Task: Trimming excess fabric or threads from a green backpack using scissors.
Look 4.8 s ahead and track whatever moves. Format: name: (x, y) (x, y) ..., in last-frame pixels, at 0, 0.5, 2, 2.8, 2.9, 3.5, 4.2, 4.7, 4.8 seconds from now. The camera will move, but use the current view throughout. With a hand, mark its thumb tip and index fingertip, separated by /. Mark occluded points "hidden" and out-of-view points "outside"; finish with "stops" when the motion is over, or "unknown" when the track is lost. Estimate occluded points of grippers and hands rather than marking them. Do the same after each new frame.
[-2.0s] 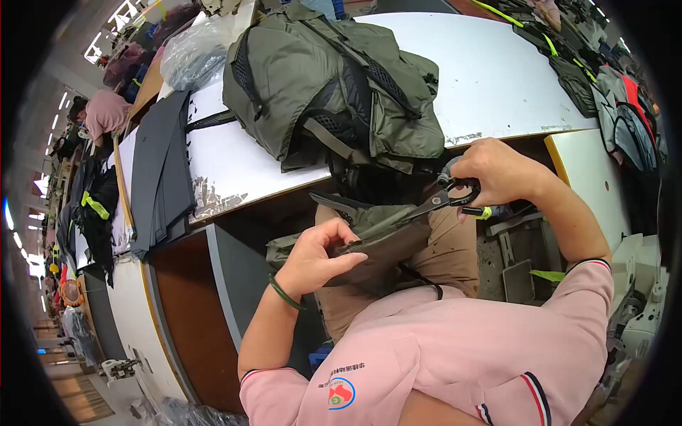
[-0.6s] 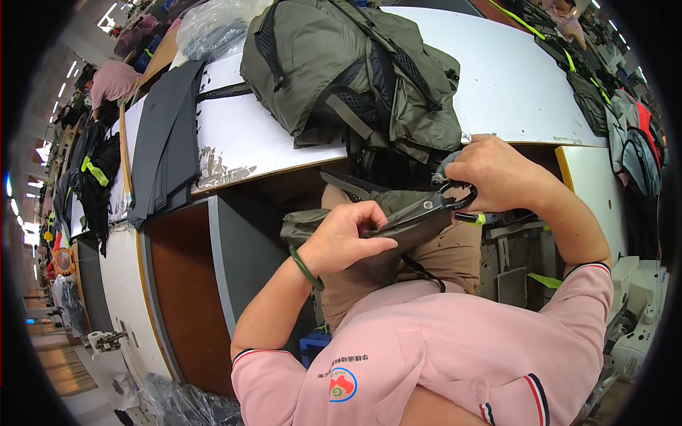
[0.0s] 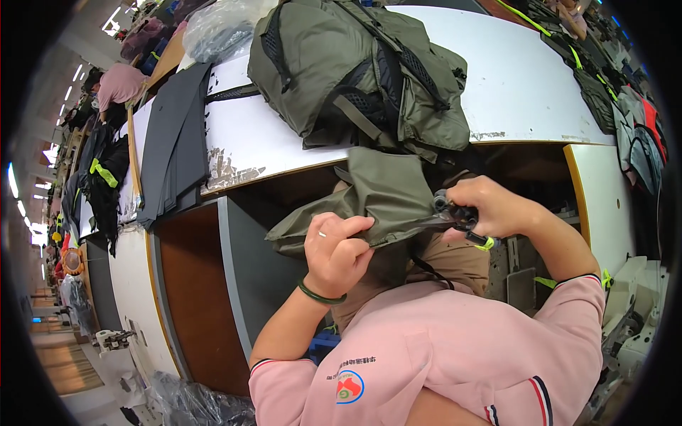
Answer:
large black scissors: (445, 216) (451, 213) (448, 200) (458, 180) (459, 179) (480, 177) (480, 214) (467, 221) (459, 217)
olive green backpack panel: (378, 208) (385, 214) (388, 220) (396, 217) (397, 219) (386, 216) (380, 207) stops
left hand: (366, 243)/(361, 246) (370, 240)/(366, 245) (365, 242)/(353, 239) (374, 260)/(387, 254) (374, 260)/(395, 251) (372, 258)/(395, 249) (372, 259)/(394, 245) (379, 258)/(401, 244) (381, 254)/(402, 242)
right hand: (449, 242)/(462, 215) (478, 203)/(492, 184) (452, 198)/(469, 176) (445, 228)/(454, 212) (445, 228)/(453, 213) (452, 221)/(460, 198) (428, 206)/(449, 201) (435, 223)/(448, 212) (433, 222)/(440, 213)

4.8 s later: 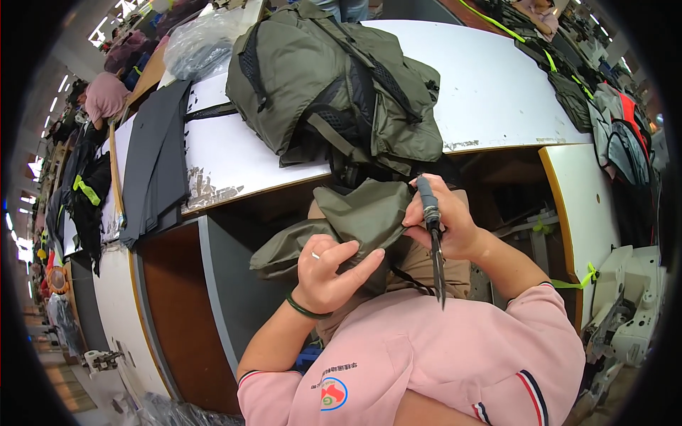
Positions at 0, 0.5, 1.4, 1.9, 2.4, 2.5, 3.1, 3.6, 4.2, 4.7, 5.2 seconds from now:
large black scissors: (434, 226) (463, 209) (471, 213) (442, 199) (387, 230) (397, 219) (397, 257) (400, 211) (399, 230) (400, 227) (415, 203)
olive green backpack panel: (357, 224) (363, 226) (355, 239) (370, 244) (365, 257) (366, 242) (370, 237) (373, 251) (377, 253) (376, 252) (372, 234)
left hand: (360, 266)/(378, 254) (321, 258)/(316, 245) (310, 282)/(316, 286) (324, 263)/(326, 264) (362, 277)/(358, 267) (364, 280)/(361, 270) (363, 280)/(365, 272) (356, 270)/(350, 254) (366, 266)/(357, 251) (365, 269)/(353, 260) (332, 278)/(323, 277)
right hand: (408, 232)/(415, 224) (426, 213)/(438, 204) (436, 218)/(447, 207) (434, 218)/(441, 201) (381, 260)/(383, 237) (385, 253)/(388, 231) (399, 263)/(397, 246) (400, 248)/(412, 216) (425, 225)/(423, 208) (424, 223)/(430, 212) (431, 208)/(439, 198)

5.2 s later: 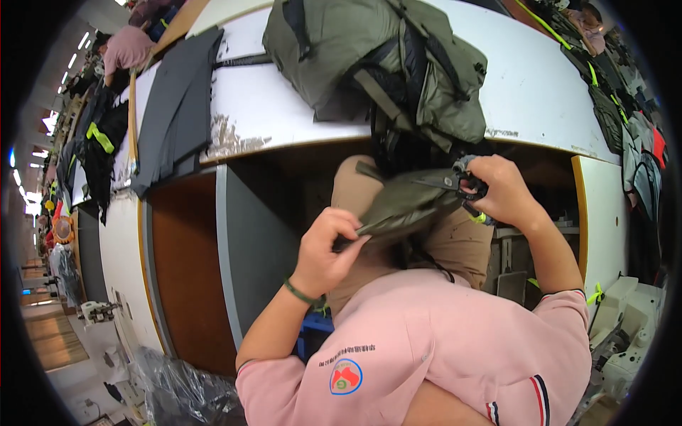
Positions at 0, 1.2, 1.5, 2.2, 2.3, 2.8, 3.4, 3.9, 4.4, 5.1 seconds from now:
large black scissors: (452, 181) (410, 103) (438, 101) (653, 229) (658, 242) (648, 236) (570, 186) (428, 185) (421, 211) (477, 148)
olive green backpack panel: (450, 101) (450, 101) (456, 88) (567, 171) (577, 177) (554, 281) (451, 292) (392, 247) (393, 258) (419, 222)
left hand: (356, 246)/(348, 243) (304, 326)/(298, 319) (337, 194)/(336, 189) (404, 141)/(405, 114) (402, 140)/(401, 113) (479, 209)/(493, 189) (280, 246)/(275, 241) (344, 229)/(351, 213) (354, 230)/(355, 220) (377, 207)/(363, 204)
right hand: (467, 189)/(477, 181) (407, 117)/(428, 110) (429, 109)/(445, 104) (620, 229)/(633, 218) (628, 250)/(640, 237) (613, 280)/(631, 259) (525, 249)/(537, 216) (408, 231)/(409, 207) (404, 245)/(403, 226) (455, 176)/(465, 155)

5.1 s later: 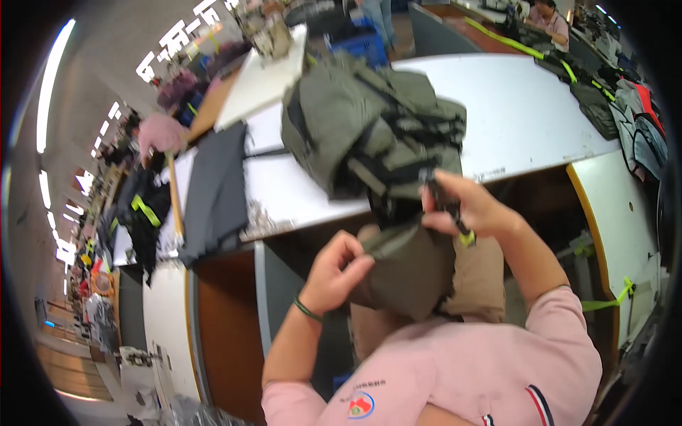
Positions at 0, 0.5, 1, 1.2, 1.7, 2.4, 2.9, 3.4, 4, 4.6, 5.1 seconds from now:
large black scissors: (441, 198) (443, 183) (443, 225) (444, 232) (441, 235) (447, 218) (454, 256) (461, 253) (470, 238) (466, 243) (489, 222)
olive green backpack panel: (405, 268) (407, 273) (407, 283) (414, 281) (416, 283) (417, 285) (394, 265) (411, 268) (414, 282) stops
left hand: (373, 263)/(361, 261) (384, 278)/(374, 268) (387, 275)/(384, 266) (396, 272)/(393, 262) (401, 272)/(398, 262) (409, 287)/(400, 276) (396, 291)/(393, 292) (408, 294)/(403, 289) (396, 288)/(410, 267) (400, 290)/(413, 268) (398, 298)/(416, 279)
right hand: (427, 226)/(432, 207) (424, 229)/(430, 216) (455, 226)/(465, 204) (463, 222)/(469, 204) (461, 219)/(467, 207) (452, 242)/(464, 220) (452, 276)/(459, 252) (454, 279)/(465, 263) (489, 246)/(498, 220) (485, 251)/(494, 228) (483, 239)/(489, 236)

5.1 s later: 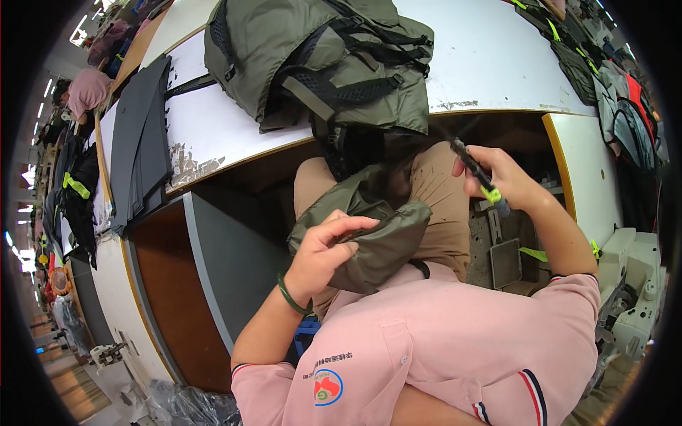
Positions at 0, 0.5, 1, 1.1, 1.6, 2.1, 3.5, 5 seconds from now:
large black scissors: (469, 162) (453, 195) (447, 203) (447, 206) (453, 189) (450, 207) (418, 211) (418, 172)
olive green backpack panel: (373, 234) (370, 236) (370, 229) (369, 230) (359, 223) (356, 226) (375, 248) (377, 254)
left hand: (356, 251)/(376, 227) (355, 254)/(378, 233) (357, 256)/(382, 238) (357, 256)/(382, 238) (362, 272)/(388, 256) (370, 274)/(396, 259) (383, 251)/(377, 235) (336, 257)/(338, 236)
right hand: (462, 182)/(466, 178) (477, 225)/(491, 183) (476, 231)/(483, 188) (476, 230)/(484, 189) (474, 219)/(486, 184) (456, 236)/(468, 201) (444, 230)/(452, 196) (426, 212)/(431, 204)

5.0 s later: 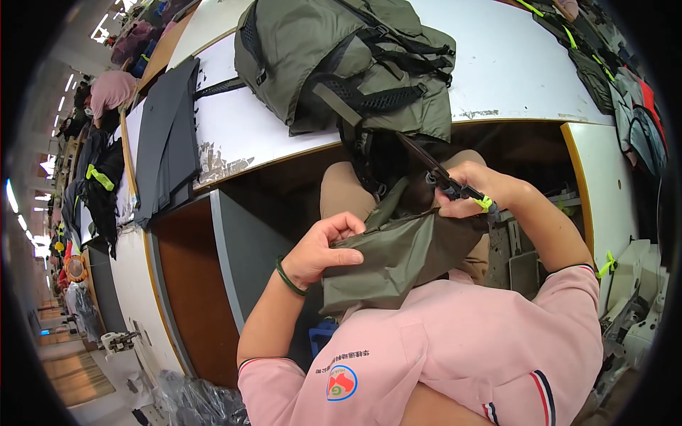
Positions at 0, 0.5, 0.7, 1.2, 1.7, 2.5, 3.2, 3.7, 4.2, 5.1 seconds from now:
large black scissors: (441, 178) (434, 209) (432, 212) (436, 216) (440, 221) (451, 217) (462, 234) (428, 235) (441, 174) (438, 205)
olive green backpack panel: (400, 256) (401, 258) (402, 260) (401, 264) (405, 267) (409, 255) (399, 249) (399, 257) (408, 252) (412, 263)
left hand: (361, 256)/(363, 237) (374, 257)/(383, 236) (377, 258)/(386, 237) (380, 262)/(389, 239) (380, 265)/(392, 243) (372, 259)/(372, 252) (366, 272)/(367, 272) (383, 254)/(377, 249) (378, 255)/(367, 242) (389, 252)/(387, 236)
right hand: (447, 217)/(453, 209) (458, 231)/(472, 197) (458, 233)/(472, 198) (461, 236)/(475, 203) (462, 245)/(477, 210) (451, 231)/(460, 214) (460, 237)/(466, 224) (428, 249)/(424, 233) (427, 227)/(437, 220) (462, 191)/(468, 179)

